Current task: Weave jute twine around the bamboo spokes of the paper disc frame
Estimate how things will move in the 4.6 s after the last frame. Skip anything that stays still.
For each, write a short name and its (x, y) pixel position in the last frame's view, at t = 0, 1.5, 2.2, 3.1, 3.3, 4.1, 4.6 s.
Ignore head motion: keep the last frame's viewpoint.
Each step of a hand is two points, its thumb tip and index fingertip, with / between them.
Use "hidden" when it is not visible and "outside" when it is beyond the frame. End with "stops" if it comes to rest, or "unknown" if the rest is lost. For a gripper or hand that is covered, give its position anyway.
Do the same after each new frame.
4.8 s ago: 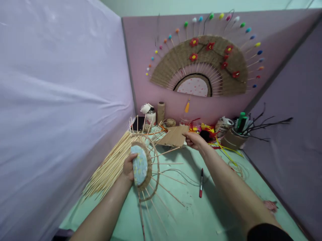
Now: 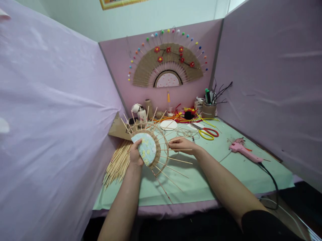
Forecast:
half-disc fan frame with bamboo spokes: (149, 148) (144, 145) (144, 146) (151, 140) (147, 139) (149, 132) (145, 131)
loose jute twine strand: (176, 136) (178, 137) (176, 138) (178, 134) (177, 134) (185, 136) (185, 136)
left hand: (142, 140)/(145, 135) (138, 139)/(139, 137) (138, 140)/(140, 135) (152, 144)/(155, 138) (153, 145)/(156, 140) (159, 136)/(159, 132) (155, 137)/(155, 135)
right hand: (169, 145)/(168, 148) (183, 128)/(185, 132) (168, 149)/(170, 151) (170, 137)/(166, 139) (171, 136)/(168, 135) (187, 130)/(185, 130) (190, 129)/(190, 132)

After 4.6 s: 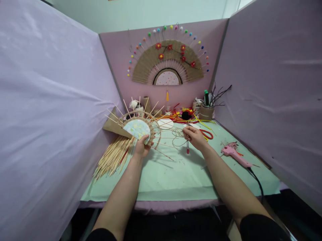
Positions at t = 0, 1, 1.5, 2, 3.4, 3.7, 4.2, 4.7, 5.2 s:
half-disc fan frame with bamboo spokes: (139, 128) (143, 130) (143, 131) (143, 131) (140, 127) (141, 129) (154, 132) stops
left hand: (149, 135)/(149, 133) (157, 139)/(156, 131) (157, 139)/(161, 132) (155, 138)/(162, 133) (152, 129)/(156, 127) (151, 130)/(157, 128) (161, 135)/(170, 134) stops
right hand: (183, 130)/(183, 132) (168, 147)/(166, 148) (167, 149)/(165, 151) (170, 146)/(171, 149) (167, 148)/(165, 149) (175, 137)/(175, 139) (175, 136)/(174, 138) (176, 135)/(176, 137) (179, 135)/(179, 136)

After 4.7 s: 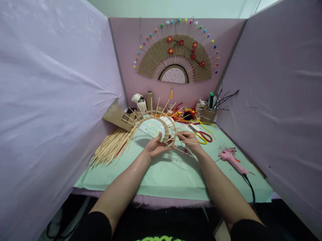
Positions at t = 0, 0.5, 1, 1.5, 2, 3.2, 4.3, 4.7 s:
loose jute twine strand: (180, 134) (179, 133) (184, 134) (184, 133) (184, 134) (187, 132) (184, 131) (180, 133)
left hand: (162, 132)/(170, 133) (161, 132)/(171, 134) (160, 131)/(170, 133) (160, 131)/(170, 134) (165, 140)/(173, 137) (162, 139)/(170, 136) (156, 139)/(161, 142) (147, 138)/(151, 140)
right hand: (177, 134)/(176, 136) (180, 134)/(179, 135) (190, 136)/(190, 136) (193, 133)/(194, 135) (183, 130)/(185, 133) (198, 124)/(197, 126) (187, 128)/(187, 132) (185, 132)/(187, 134)

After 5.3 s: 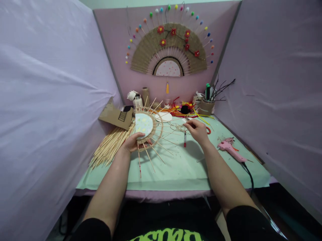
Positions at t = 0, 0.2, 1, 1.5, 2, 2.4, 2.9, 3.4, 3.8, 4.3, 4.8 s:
half-disc fan frame with bamboo spokes: (146, 126) (148, 127) (149, 131) (147, 133) (156, 140) (154, 139) (154, 140) (155, 140) (155, 141) (162, 147) (163, 151)
loose jute twine strand: (178, 127) (178, 127) (177, 128) (178, 127) (180, 128) (179, 128) (185, 127) (186, 127) (186, 128) (179, 125) (175, 126)
left hand: (145, 135)/(149, 137) (145, 136)/(151, 137) (144, 138)/(151, 143) (142, 141)/(147, 147) (147, 149)/(155, 157) (146, 147)/(154, 156) (146, 147)/(152, 157) (147, 147)/(152, 157) (148, 148)/(152, 158) (153, 156)/(158, 165) (165, 135)/(168, 133)
right hand: (184, 124)/(186, 126) (183, 124)/(184, 127) (181, 124)/(184, 128) (185, 123)/(184, 124) (178, 127)/(179, 129) (183, 124)/(187, 127) (196, 117)/(194, 118) (198, 117)/(196, 117) (196, 117)/(194, 118) (178, 125)/(179, 127) (176, 125)/(177, 127)

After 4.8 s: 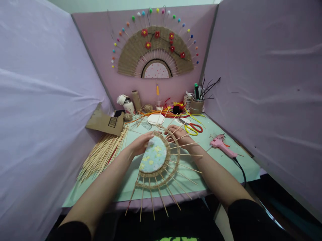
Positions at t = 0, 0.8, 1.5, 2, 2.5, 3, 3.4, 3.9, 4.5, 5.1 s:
half-disc fan frame with bamboo spokes: (156, 156) (156, 158) (150, 163) (151, 163) (152, 162) (152, 163) (153, 164) (154, 164) (149, 163) (151, 164)
loose jute twine strand: (167, 129) (170, 126) (167, 125) (160, 125) (158, 126) (163, 124) (152, 124) (144, 130) (162, 133) (163, 128)
left hand: (156, 139)/(160, 136) (160, 136)/(165, 129) (152, 139)/(157, 132) (151, 134)/(158, 132) (152, 133)/(156, 129) (153, 133)/(156, 131) (153, 132)/(157, 130) (153, 130)/(161, 135) (147, 130)/(150, 131) (153, 131)/(153, 131)
right hand: (167, 128)/(168, 130) (170, 126)/(172, 126) (165, 106)/(165, 104) (154, 117)/(154, 116) (153, 116)/(152, 116) (162, 105)/(162, 106) (153, 112)/(151, 114) (145, 130)/(143, 128) (158, 128)/(159, 129) (156, 110)/(161, 114)

